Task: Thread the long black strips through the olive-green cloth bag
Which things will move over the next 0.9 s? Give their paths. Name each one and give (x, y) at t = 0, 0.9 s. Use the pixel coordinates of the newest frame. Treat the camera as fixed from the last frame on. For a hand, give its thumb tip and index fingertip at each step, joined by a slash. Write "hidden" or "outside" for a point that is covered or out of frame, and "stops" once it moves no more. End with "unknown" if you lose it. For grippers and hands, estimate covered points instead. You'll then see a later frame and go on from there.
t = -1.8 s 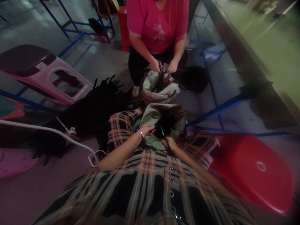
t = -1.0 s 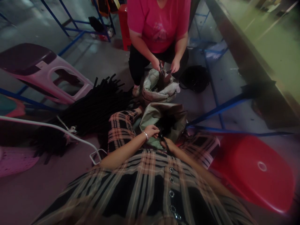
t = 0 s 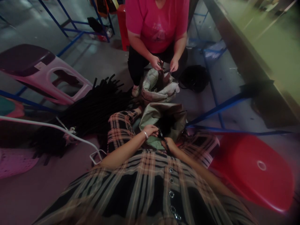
left hand: (160, 129)/(158, 130) (156, 119)/(155, 120)

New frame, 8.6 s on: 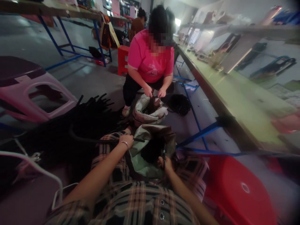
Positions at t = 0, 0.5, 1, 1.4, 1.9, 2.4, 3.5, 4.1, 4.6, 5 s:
black-handled scissors: (164, 157) (164, 157) (163, 157) (162, 156) (163, 156) (159, 158) stops
long black strip: (112, 141) (109, 141) (107, 141) (104, 149) (112, 154) (113, 158) hidden (112, 158) stops
left hand: (134, 140)/(132, 140) (136, 139)/(133, 139) (133, 138)/(132, 138) (136, 141)/(135, 138) (144, 143)/(143, 142) (147, 151)/(149, 148) unknown
right hand: (158, 156)/(161, 159) (158, 156)/(160, 160) (157, 156)/(159, 159) (157, 155)/(158, 158) (158, 156)/(156, 158) (156, 158)/(153, 161) (153, 163)/(156, 166) unknown

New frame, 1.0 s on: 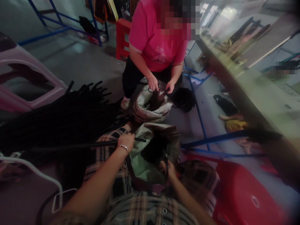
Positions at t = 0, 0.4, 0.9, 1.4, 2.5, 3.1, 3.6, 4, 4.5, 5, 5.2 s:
black-handled scissors: (167, 162) (167, 162) (168, 163) (164, 165) (162, 166) (161, 167) (161, 167) (163, 167) (159, 170) stops
long black strip: (103, 144) (99, 155) (109, 164) (111, 168) hidden (108, 167) stops
left hand: (134, 140)/(133, 140) (138, 144)/(137, 141) (148, 149)/(146, 147) (152, 158)/(153, 154) unknown
right hand: (161, 161)/(162, 163) (162, 162)/(162, 163) (163, 163)/(160, 164) (161, 167)/(156, 166) (157, 171)/(160, 173) unknown

